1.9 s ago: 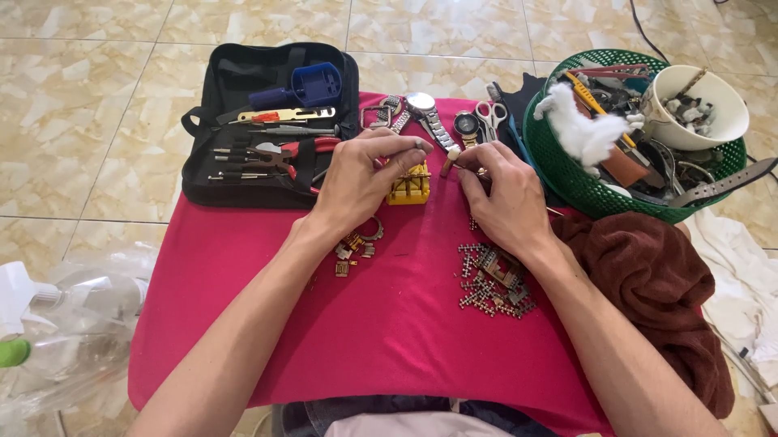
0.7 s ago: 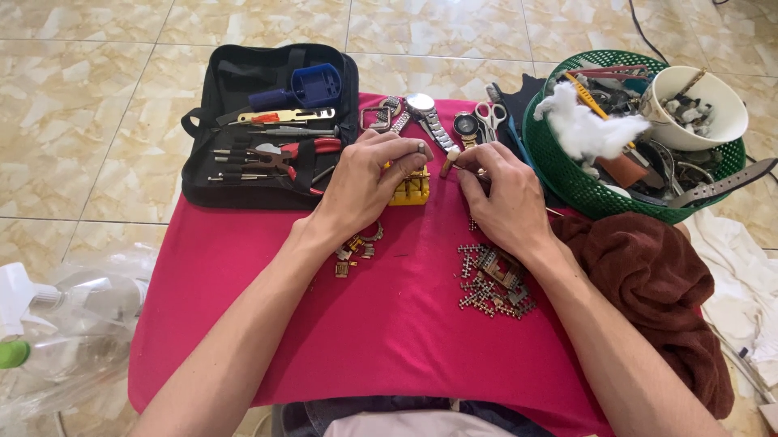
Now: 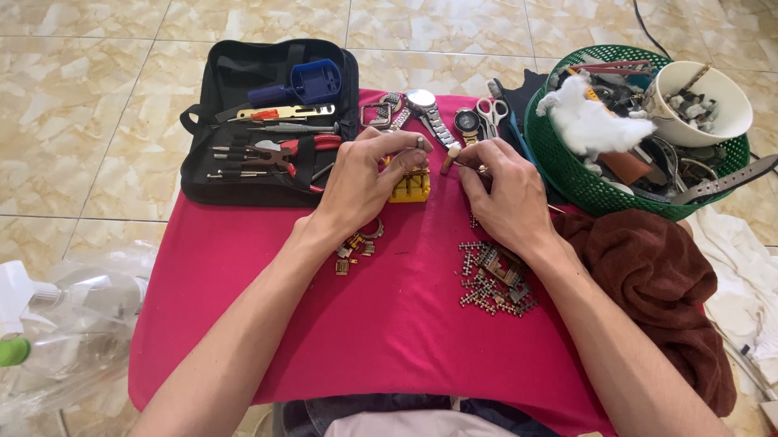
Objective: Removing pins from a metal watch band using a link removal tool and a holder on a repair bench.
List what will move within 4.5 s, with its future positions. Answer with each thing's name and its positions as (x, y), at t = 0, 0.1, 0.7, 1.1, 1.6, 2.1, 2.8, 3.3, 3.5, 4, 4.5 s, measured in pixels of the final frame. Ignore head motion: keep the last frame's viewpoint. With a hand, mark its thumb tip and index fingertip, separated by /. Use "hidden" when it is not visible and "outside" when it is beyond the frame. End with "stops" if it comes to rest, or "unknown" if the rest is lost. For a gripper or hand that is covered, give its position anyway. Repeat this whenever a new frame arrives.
grey metal pin punch: (421, 143) (421, 144) (423, 150) (428, 153) stops
left hand: (419, 153)/(428, 143) (422, 154)/(429, 143) (420, 157)/(430, 143) (426, 157)/(431, 143) (424, 161)/(432, 146) (424, 162)/(433, 152) (428, 166)/(435, 158) (426, 165)/(433, 153) stops
right hand: (462, 172)/(458, 161) (463, 172)/(458, 161) (471, 167)/(462, 157) (481, 166)/(472, 155) (489, 170)/(476, 160) (487, 164)/(480, 149) (494, 166)/(485, 150) (494, 164)/(486, 150) (495, 163)/(486, 149) (493, 160)/(483, 149) (492, 168)/(483, 153)

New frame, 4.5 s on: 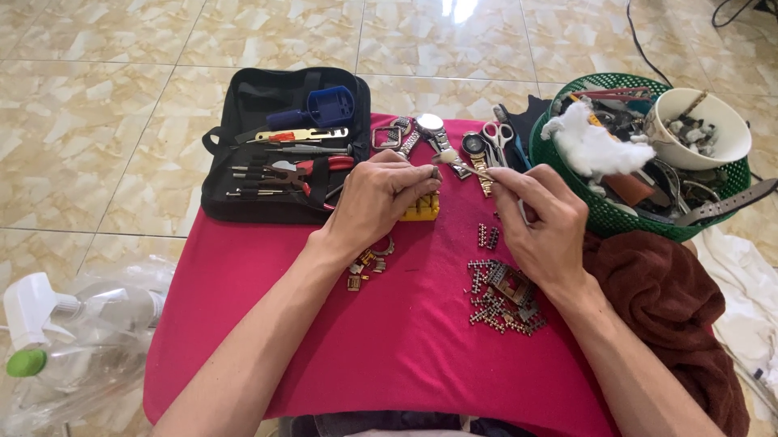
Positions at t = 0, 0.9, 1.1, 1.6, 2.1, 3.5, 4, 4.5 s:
small watchmaker's hammer: (475, 171) (477, 172) (481, 169) (479, 168) (479, 171) (482, 170) (482, 171) (493, 161)
right hand: (496, 184)/(488, 170) (500, 178)/(488, 169) (502, 178)/(493, 170) (499, 177)/(489, 172) (500, 179)/(490, 172) (503, 180)/(493, 176) (502, 179)/(489, 176) (509, 174)/(497, 169)

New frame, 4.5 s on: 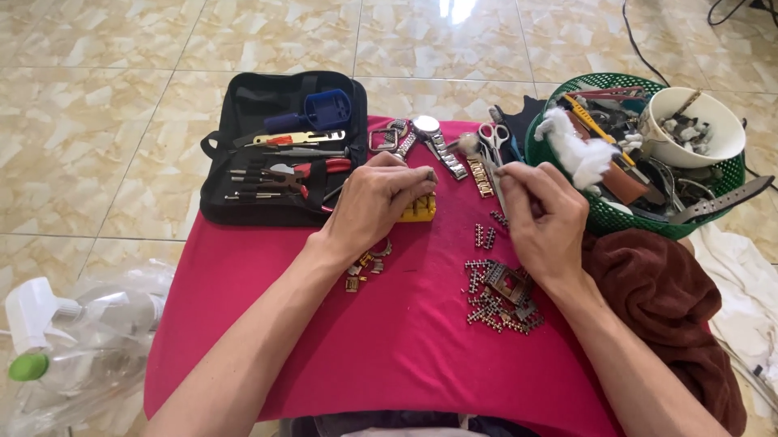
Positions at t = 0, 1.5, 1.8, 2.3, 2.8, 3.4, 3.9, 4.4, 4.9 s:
small watchmaker's hammer: (489, 161) (487, 151) (486, 150) (484, 152) (479, 159) (480, 159) (485, 160) (486, 164) (476, 174)

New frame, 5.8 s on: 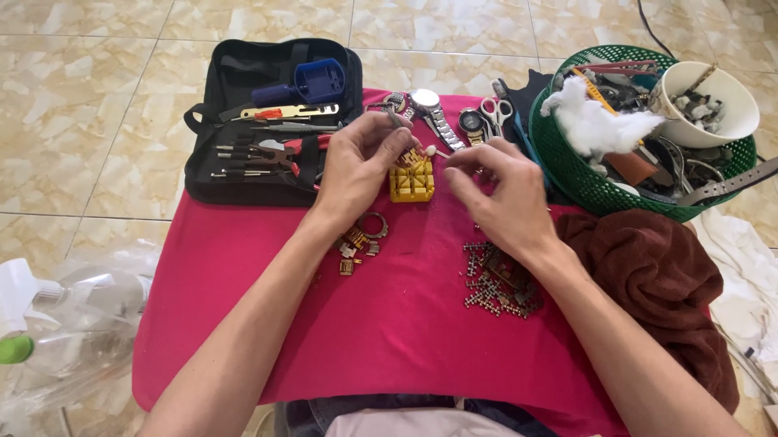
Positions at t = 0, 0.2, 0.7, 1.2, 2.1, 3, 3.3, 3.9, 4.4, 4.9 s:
small watchmaker's hammer: (456, 161) (476, 184) stops
grey metal pin punch: (397, 123) (398, 127) (389, 128) (381, 124) (368, 118) (401, 151) (403, 149) (437, 150) stops
gold metal watch band: (411, 159) (411, 162) (408, 152) (399, 153) (388, 148) (410, 166) (400, 170) (394, 173) (401, 170) (404, 169)
small gold band link: hidden hidden hidden hidden hidden (426, 167) (447, 182) stops
left hand: (408, 132)/(412, 123) (412, 138)/(416, 126) (413, 148)/(407, 129) (405, 146)/(400, 125) (395, 136)/(387, 119) (417, 167)/(420, 152) (416, 165)/(416, 149) (419, 177)/(416, 167) (419, 175)/(418, 168) (419, 172)/(425, 167)
right hand: (447, 174)/(444, 165) (427, 171)/(427, 159) (427, 177)/(430, 171) (422, 230)/(417, 226) (444, 195)/(443, 188) (429, 172)/(429, 166) (451, 184)/(453, 177) (432, 159)/(425, 152) (428, 158)/(426, 155) (431, 161)/(435, 160)

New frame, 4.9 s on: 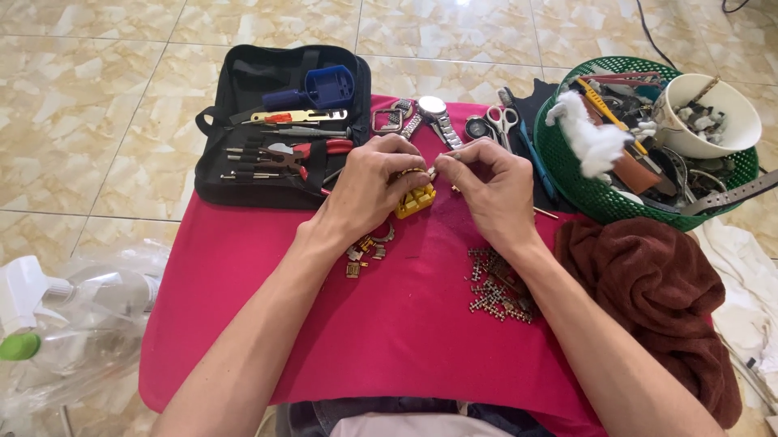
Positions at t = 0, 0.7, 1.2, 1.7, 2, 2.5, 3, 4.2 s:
grey metal pin punch: (447, 155) (444, 159) (437, 162) (438, 161) (441, 150) (446, 150) (474, 155) (339, 148)
left hand: (426, 174)/(431, 169) (427, 172)/(434, 166) (425, 174)/(432, 166) (424, 174)/(429, 167) (421, 173)/(430, 169) (425, 177)/(434, 165) (422, 179)/(433, 167) (415, 198)/(412, 199)
right hand: (438, 163)/(442, 163) (442, 164)/(444, 162) (441, 152)/(450, 160) (434, 171)/(431, 161) (434, 163)/(426, 162) (431, 158)/(436, 166) (459, 135)/(461, 149) (351, 142)/(347, 136)

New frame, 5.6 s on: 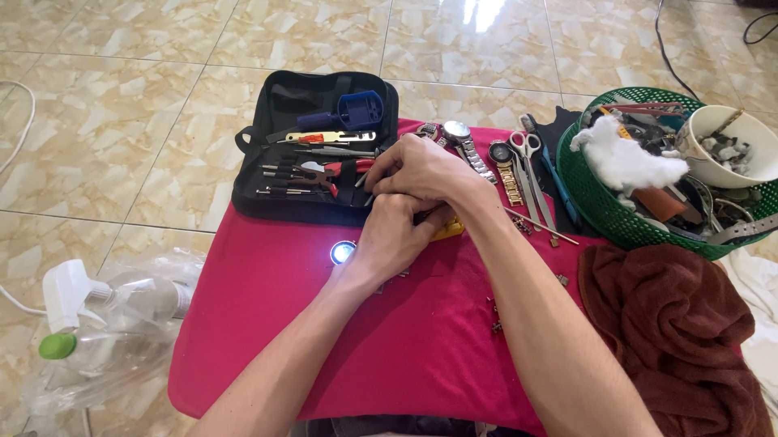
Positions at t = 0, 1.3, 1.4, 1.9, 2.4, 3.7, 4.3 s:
grey metal pin punch: hidden (475, 180) (478, 190) (486, 203) (493, 183) (486, 203) (497, 183)
gold metal watch band: hidden (448, 199) (453, 198) (461, 205) (425, 201) (436, 204) (437, 202)
left hand: (444, 214)/(448, 207) (453, 207)/(463, 198) (462, 205)/(467, 195) (466, 211)/(474, 203) (462, 201)/(460, 187) (456, 209)/(464, 196) (448, 211)/(453, 203)
right hand: (375, 193)/(362, 185) (486, 185)/(476, 175) (486, 197)/(477, 184) (501, 201)/(475, 196) (503, 196)/(480, 169) (476, 211)/(472, 206) (502, 193)/(497, 157)

